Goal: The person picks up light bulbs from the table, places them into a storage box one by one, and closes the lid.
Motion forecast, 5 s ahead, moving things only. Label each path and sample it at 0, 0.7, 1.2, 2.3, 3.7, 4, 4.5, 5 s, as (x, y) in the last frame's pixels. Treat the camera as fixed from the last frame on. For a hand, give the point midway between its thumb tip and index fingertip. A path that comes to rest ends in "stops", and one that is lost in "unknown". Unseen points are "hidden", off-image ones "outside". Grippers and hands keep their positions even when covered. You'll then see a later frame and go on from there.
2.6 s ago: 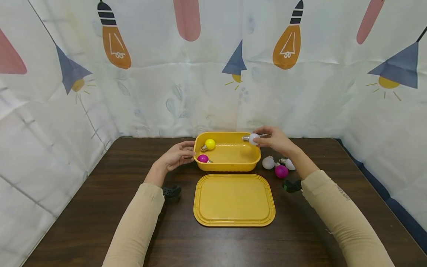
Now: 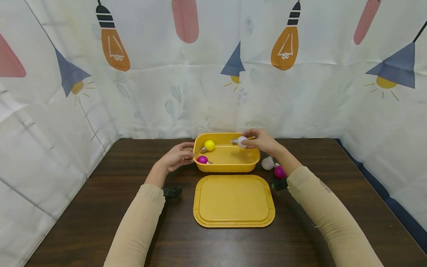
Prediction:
white light bulb: (241, 142) (238, 142) (236, 143) (231, 143) (227, 146) stops
right hand: (236, 140) (232, 140) (229, 140) (225, 141) (220, 145) stops

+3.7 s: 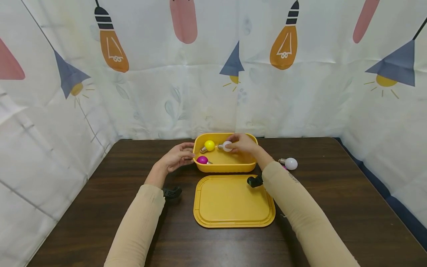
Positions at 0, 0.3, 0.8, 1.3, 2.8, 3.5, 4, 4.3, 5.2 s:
right hand: (219, 145) (219, 145) (218, 146) (218, 146) (223, 143) (224, 141) (228, 142) (230, 141) (237, 141)

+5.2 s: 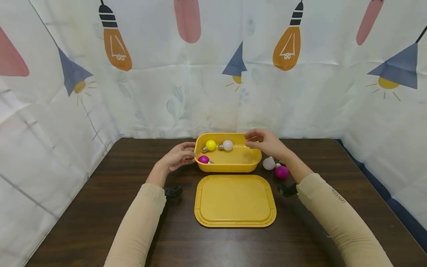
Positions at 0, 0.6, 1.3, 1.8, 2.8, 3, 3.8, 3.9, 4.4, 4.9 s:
right hand: (239, 141) (242, 142) (251, 144) (258, 145) (272, 147) (275, 149) (284, 151) (284, 151) (288, 152) (288, 157)

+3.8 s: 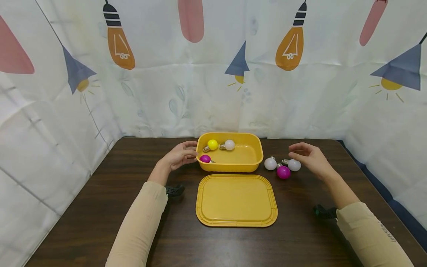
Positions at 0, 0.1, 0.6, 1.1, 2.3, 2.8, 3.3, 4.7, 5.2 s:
white light bulb: (293, 165) (293, 165) (293, 165) (293, 165) (292, 165) (292, 164) (291, 161) (291, 152) (290, 150)
right hand: (286, 151) (286, 152) (290, 153) (290, 157) (287, 165) (287, 163) (287, 160) (287, 151) (286, 148)

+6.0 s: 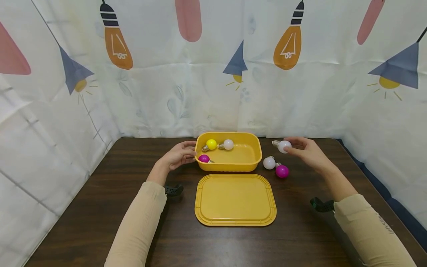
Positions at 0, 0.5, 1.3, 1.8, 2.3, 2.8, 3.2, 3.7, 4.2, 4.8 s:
white light bulb: (284, 146) (278, 145) (268, 142) (264, 143) (258, 145) (252, 145) (249, 145) (246, 146) (242, 146) (239, 146)
right hand: (280, 144) (275, 143) (263, 142) (258, 142) (253, 144) (247, 144) (244, 143) (241, 145) (236, 145) (233, 144)

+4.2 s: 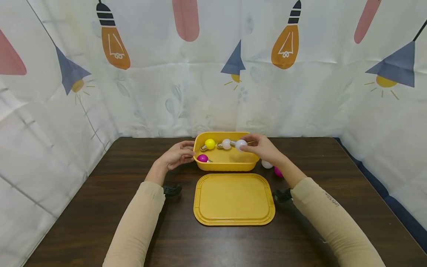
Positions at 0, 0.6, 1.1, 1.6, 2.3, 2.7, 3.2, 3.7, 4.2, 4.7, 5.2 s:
white light bulb: (240, 145) (237, 146) (235, 146) (231, 146) (227, 146) (223, 146) (220, 147) (218, 148) (216, 148) (213, 149) (211, 151)
right hand: (234, 144) (231, 144) (228, 146) (225, 144) (219, 144) (216, 145) (213, 146) (210, 147) (209, 147) (205, 148) (204, 149)

